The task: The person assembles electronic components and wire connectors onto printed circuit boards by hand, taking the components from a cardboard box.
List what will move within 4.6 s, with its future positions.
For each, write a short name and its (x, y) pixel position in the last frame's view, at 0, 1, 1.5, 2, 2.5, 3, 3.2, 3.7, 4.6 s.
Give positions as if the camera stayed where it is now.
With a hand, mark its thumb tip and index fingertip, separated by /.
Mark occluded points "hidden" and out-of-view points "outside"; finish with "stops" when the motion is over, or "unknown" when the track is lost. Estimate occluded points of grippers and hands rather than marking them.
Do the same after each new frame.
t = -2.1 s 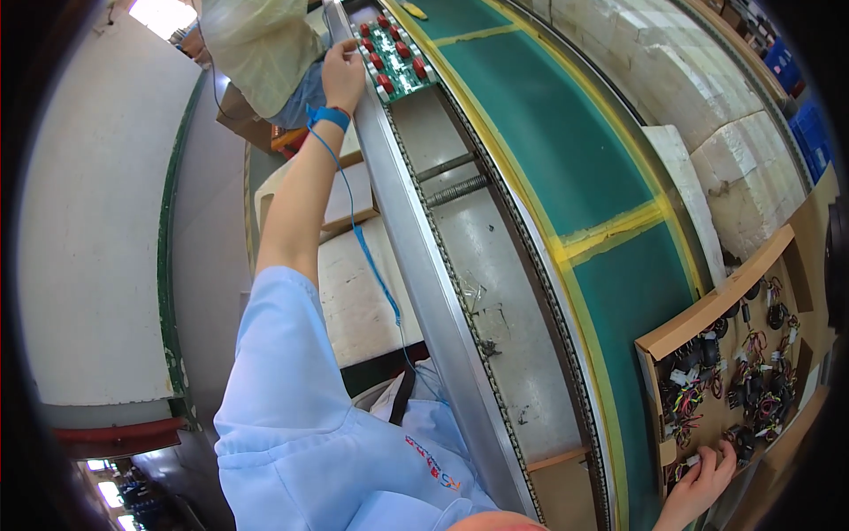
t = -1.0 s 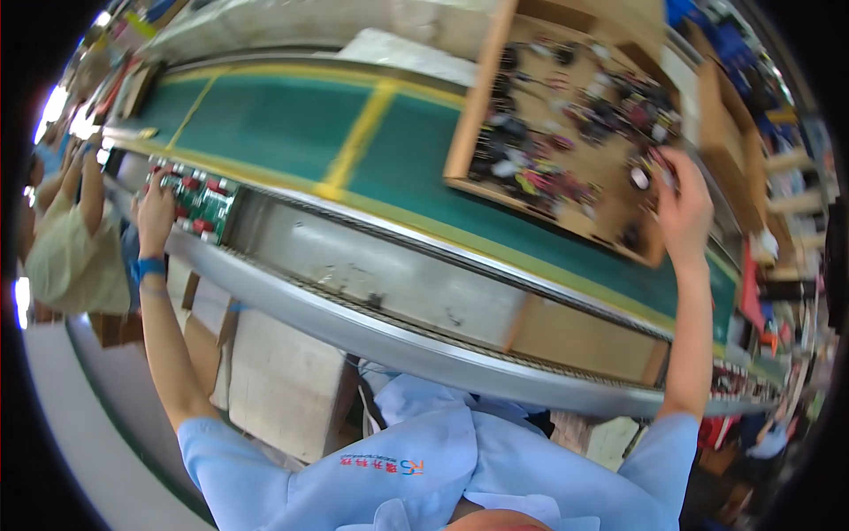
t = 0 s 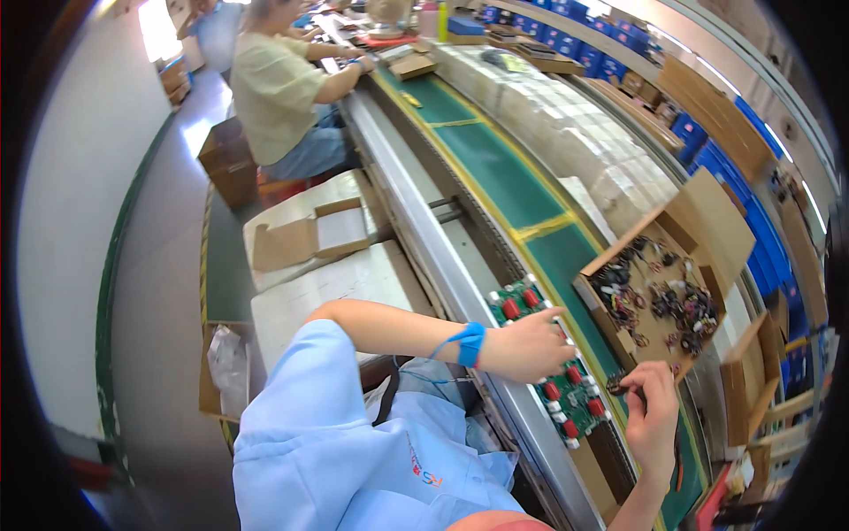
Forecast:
green circuit board panel with red capacitors: (550, 362) (546, 342) (552, 356) (548, 356) (546, 354) (549, 362) (551, 365) (569, 370) (554, 349)
black round component with colored wires: (618, 385) (571, 404) (597, 416) (588, 417) (586, 416) (620, 436) stops
black round component with colored wires: (652, 377) (652, 377) (652, 377) (652, 377) (652, 377) (652, 377) (651, 387) (630, 391) (575, 400)
left hand: (554, 373)/(570, 354) (558, 428)/(580, 389) (540, 419)/(561, 408) (532, 415)/(554, 413) (534, 416)/(554, 412) (531, 410)/(548, 412) (530, 411)/(549, 413) (541, 409)/(556, 374) (533, 376)/(550, 360)
right hand: (633, 398)/(631, 386) (564, 434)/(580, 404) (588, 436)/(602, 419) (581, 437)/(591, 420) (583, 437)/(593, 418) (656, 389)/(664, 373) (666, 380)/(664, 370) (597, 402)/(602, 399) (569, 411)/(581, 391)

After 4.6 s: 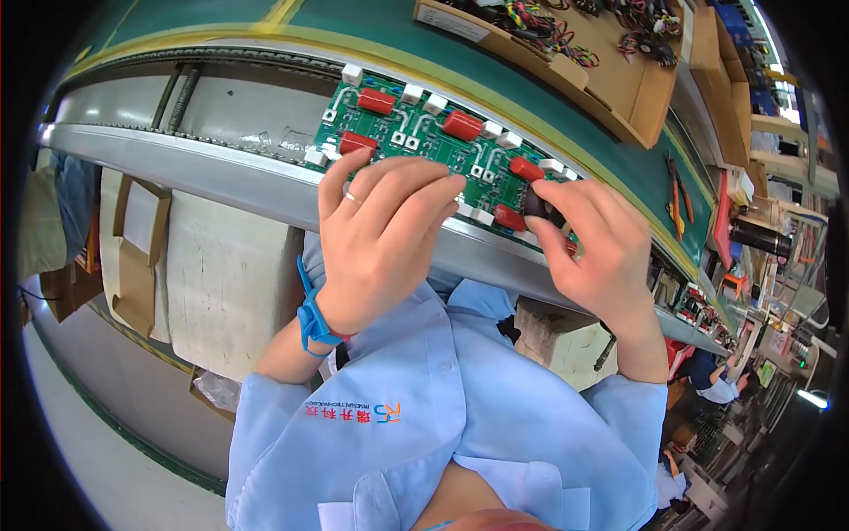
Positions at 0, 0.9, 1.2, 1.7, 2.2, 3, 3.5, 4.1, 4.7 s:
green circuit board panel with red capacitors: (454, 157) (451, 162) (461, 156) (518, 191) (562, 210) (557, 212) (557, 212) (540, 201) (538, 204)
black round component with colored wires: (537, 206) (523, 195) (521, 192) (596, 233) (596, 233) (596, 233) (596, 233) hidden hidden
black round component with colored wires: hidden hidden hidden (574, 49) (627, 63) (539, 351) (563, 288) (555, 211) (554, 210)
left hand: (448, 211)/(459, 181) (444, 205)/(449, 194) (436, 206)/(451, 189) (485, 232)/(506, 221) (524, 246)/(547, 219) (522, 377)/(550, 329) (549, 311)/(554, 255) (474, 233)/(493, 206) (474, 232)/(495, 211)
right hand: (537, 228)/(542, 196) (534, 209)/(527, 178) (534, 211)/(526, 181) (568, 57)/(568, 39) (667, 113)/(662, 90) (583, 327)/(580, 323) (555, 301)/(572, 281) (556, 228)/(559, 195) (559, 225)/(557, 194)

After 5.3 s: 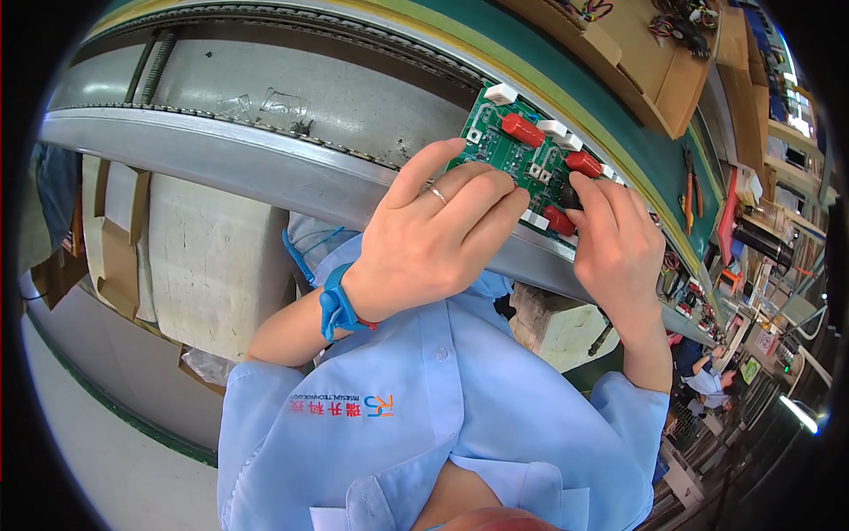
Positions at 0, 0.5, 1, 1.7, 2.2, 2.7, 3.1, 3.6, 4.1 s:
black round component with colored wires: (570, 194) (572, 190) (575, 193) (571, 190) (573, 195) (589, 201) (600, 208) (590, 204) (584, 203)
left hand: (488, 217)/(510, 191) (489, 215)/(507, 189) (491, 207)/(514, 192) (490, 215)/(511, 191) (488, 214)/(510, 193) (496, 210)/(519, 196) (504, 222)/(523, 202) stops
right hand: (576, 211)/(578, 176) (576, 207)/(580, 172) (576, 208)/(580, 175) (581, 209)/(578, 175) (580, 210)/(582, 178) (589, 218)/(597, 187) (595, 222)/(603, 190) (590, 222)/(593, 187) (582, 220)/(586, 186)

